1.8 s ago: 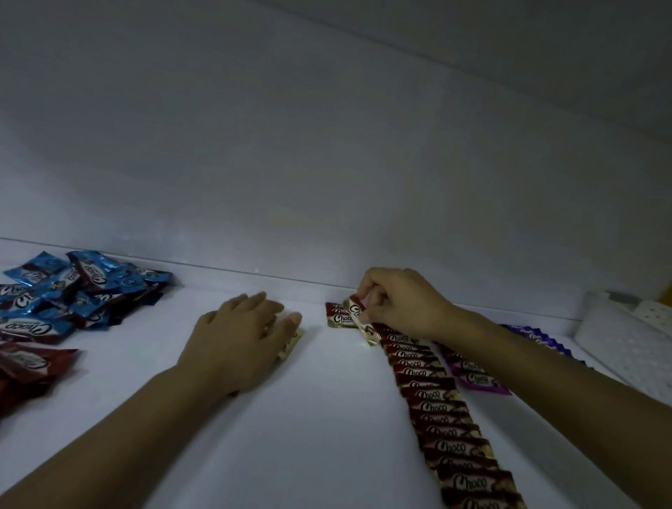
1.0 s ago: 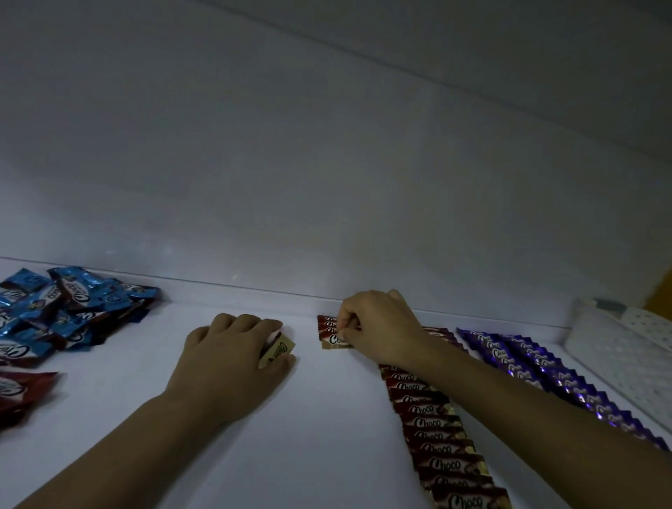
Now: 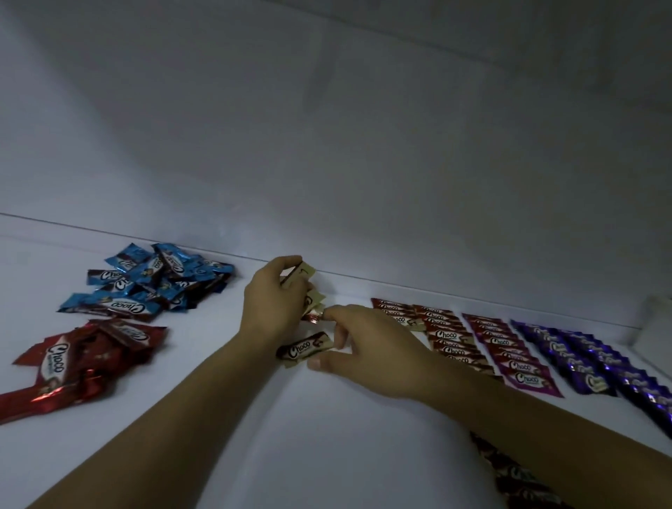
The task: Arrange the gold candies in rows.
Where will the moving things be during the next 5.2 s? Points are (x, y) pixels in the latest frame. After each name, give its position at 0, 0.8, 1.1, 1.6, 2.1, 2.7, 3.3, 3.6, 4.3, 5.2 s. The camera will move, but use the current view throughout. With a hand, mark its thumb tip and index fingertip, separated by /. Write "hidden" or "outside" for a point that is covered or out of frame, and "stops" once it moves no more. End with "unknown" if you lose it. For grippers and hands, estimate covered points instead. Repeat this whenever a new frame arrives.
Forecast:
bunch of gold candies: (306, 293) (347, 313) (344, 316) (349, 319) (349, 315) (353, 317) (353, 304) stops
gold Choco candy: (304, 347) (351, 360) (405, 318) (397, 327) hidden hidden hidden (396, 322) stops
gold Choco candy: hidden hidden hidden hidden hidden (390, 323) (399, 308) (411, 301) (403, 331) (399, 331)
left hand: (301, 266)/(300, 252) (341, 284)/(349, 279) (336, 284)/(342, 276) (340, 283)/(344, 275) (340, 282)/(342, 274) (384, 312)/(382, 307) (368, 306)/(368, 290) (365, 309)/(372, 295) (363, 303)/(369, 294) (367, 295)/(353, 260)
right hand: (301, 356)/(305, 317) (353, 355)/(354, 348) (416, 310)/(409, 311) (403, 316)/(405, 319) (352, 325)/(359, 340) (381, 325)/(385, 323) (392, 314)/(386, 302) (417, 289)/(404, 280) (395, 312)/(387, 308) (403, 392)/(398, 375)

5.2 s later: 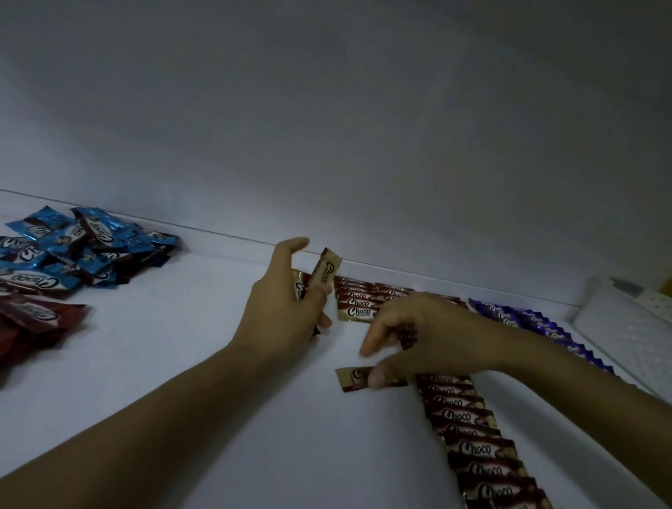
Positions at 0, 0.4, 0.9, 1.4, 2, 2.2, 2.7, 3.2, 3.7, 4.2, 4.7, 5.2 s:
gold Choco candy: (362, 378) (370, 336) (366, 326) (362, 326) (358, 324) (364, 323) stops
gold Choco candy: hidden (310, 276) (318, 273) (325, 271) (328, 272) (356, 276) (360, 376) (366, 349) (361, 330) (369, 328) stops
gold Choco candy: hidden hidden hidden hidden hidden (315, 305) (313, 298) (310, 282) (321, 280) (359, 298) (369, 342) (366, 340)
left hand: (329, 276)/(315, 238) (324, 284)/(317, 264) (323, 276)/(320, 257) (331, 277)/(324, 273) (328, 282)/(328, 279) (346, 289)/(337, 303) (314, 291)/(314, 252) (312, 284)/(315, 255) (314, 276)/(321, 261) (340, 279)/(366, 284) (318, 291)/(330, 295) (354, 334)/(345, 333)
right hand: (362, 378)/(358, 360) (372, 322)/(363, 325) (359, 312)/(355, 313) (360, 324)/(360, 318) (355, 314)/(354, 300) (354, 290)/(351, 297) (361, 378)/(363, 375) (368, 350)/(368, 337) (366, 326)/(364, 317) (363, 297)/(357, 290) (373, 337)/(370, 334) (370, 332)/(373, 333)

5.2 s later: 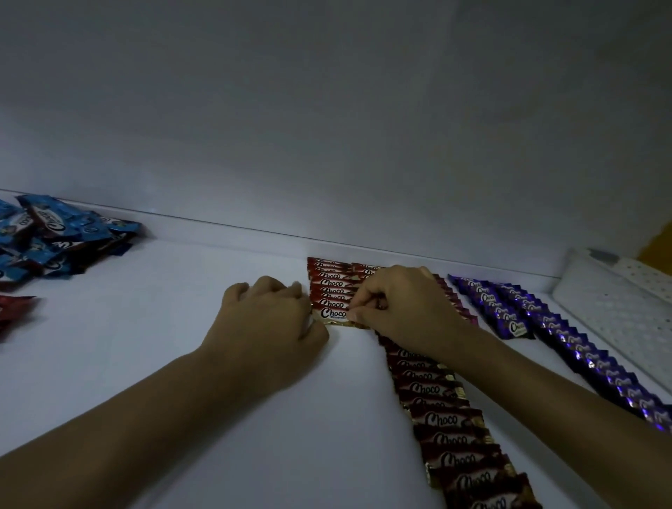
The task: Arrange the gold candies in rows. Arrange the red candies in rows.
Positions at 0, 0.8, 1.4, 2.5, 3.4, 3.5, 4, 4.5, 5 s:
bunch of red candies: (13, 312) (13, 312) (13, 312) outside outside outside (165, 246) (133, 218) (144, 231)
red Choco candy: hidden hidden hidden hidden hidden hidden hidden (127, 315) (193, 291)
left hand: (323, 309)/(317, 309) (290, 291)/(288, 259) outside outside outside outside (169, 232)/(162, 259) (128, 188)/(115, 227) (135, 196)/(133, 238)
right hand: (342, 307)/(345, 309) (345, 307)/(348, 263) (97, 404)/(142, 325) (11, 312)/(0, 276) (20, 352)/outside (30, 330)/outside (193, 239)/(164, 238) (94, 315)/(116, 307) (200, 271)/(194, 265)

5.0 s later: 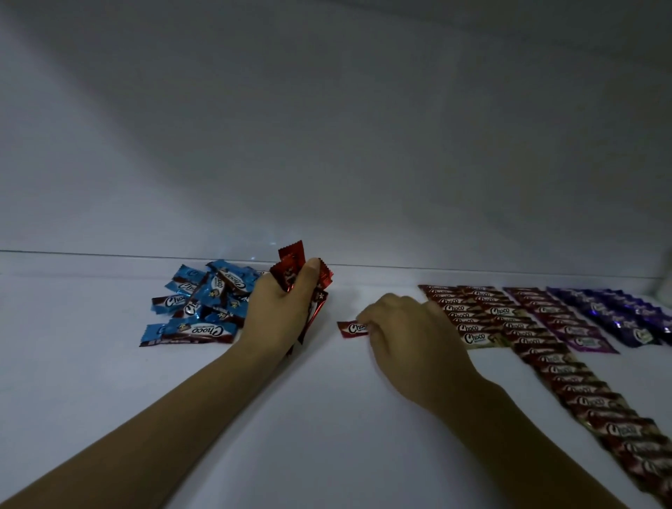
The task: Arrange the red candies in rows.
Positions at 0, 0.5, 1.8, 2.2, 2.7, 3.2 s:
bunch of red candies: (301, 281) (309, 279) (316, 296) (320, 296) (324, 296) (328, 301)
red Choco candy: (355, 329) (382, 285) hidden hidden (378, 288) (378, 288)
red Choco candy: hidden hidden (353, 280) (371, 273) (400, 273) (413, 271)
left hand: (309, 256)/(310, 290) (316, 257)/(320, 287) (334, 270)/(331, 294) (329, 272)/(329, 291) (333, 269)/(333, 291) (339, 273)/(337, 297)
right hand: (368, 312)/(351, 306) (348, 295)/(373, 280) (364, 270)/(356, 279) (371, 280)/(379, 265) (403, 269)/(400, 269) (400, 270)/(407, 272)

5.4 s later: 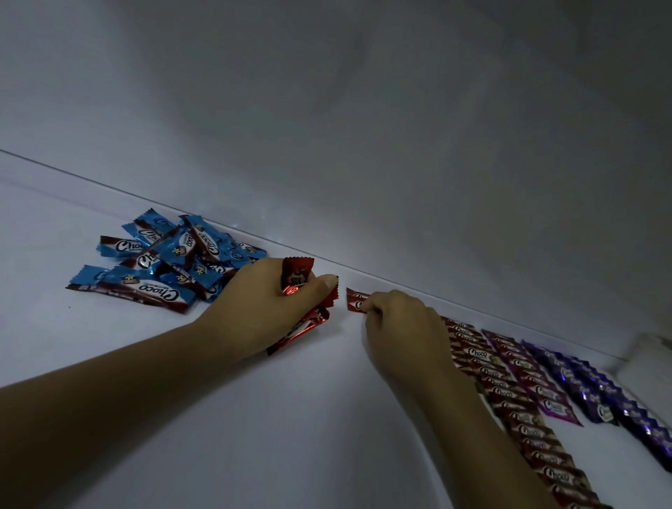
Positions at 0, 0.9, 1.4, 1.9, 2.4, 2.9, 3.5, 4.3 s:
bunch of red candies: (307, 297) (283, 265) (291, 270) (291, 273) (293, 274) (298, 282) (301, 302) (306, 297)
red Choco candy: hidden (345, 287) (371, 320) (362, 313) stops
red Choco candy: hidden hidden hidden hidden hidden (324, 272) (350, 269) (379, 307)
left hand: (331, 275)/(322, 292) (307, 250)/(301, 283) (317, 253)/(309, 279) (318, 259)/(308, 283) (321, 260)/(308, 285) (327, 274)/(313, 299) (334, 282)/(335, 305) (328, 278)/(325, 301)
right hand: (378, 303)/(361, 306) (355, 283)/(345, 276) (384, 311)/(375, 315) (381, 290)/(369, 287) (374, 299)/(369, 293) (337, 270)/(334, 268) (352, 263)/(354, 244) (380, 297)/(376, 301)

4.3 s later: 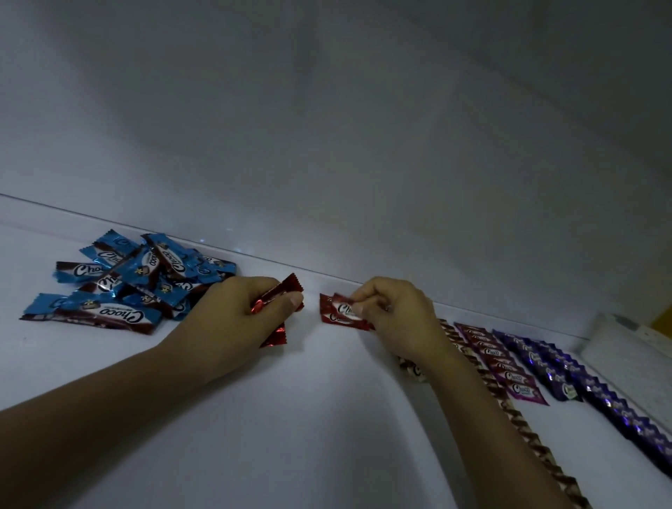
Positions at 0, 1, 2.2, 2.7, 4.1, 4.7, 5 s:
bunch of red candies: (275, 307) (277, 307) (269, 298) (249, 278) (259, 285) stops
red Choco candy: (351, 311) (341, 326) hidden (334, 325) stops
red Choco candy: hidden hidden (295, 284) (314, 277) (356, 333) (345, 335) (345, 336)
left hand: (296, 287)/(295, 309) (299, 286)/(305, 301) (301, 306)/(302, 309) (284, 266)/(287, 272) (288, 277)/(280, 292) stops
right hand: (351, 300)/(347, 304) (344, 309)/(337, 310) (295, 289)/(295, 294) (319, 270)/(311, 271) (347, 325)/(347, 320) (343, 320)/(339, 305) (342, 322)/(342, 306)

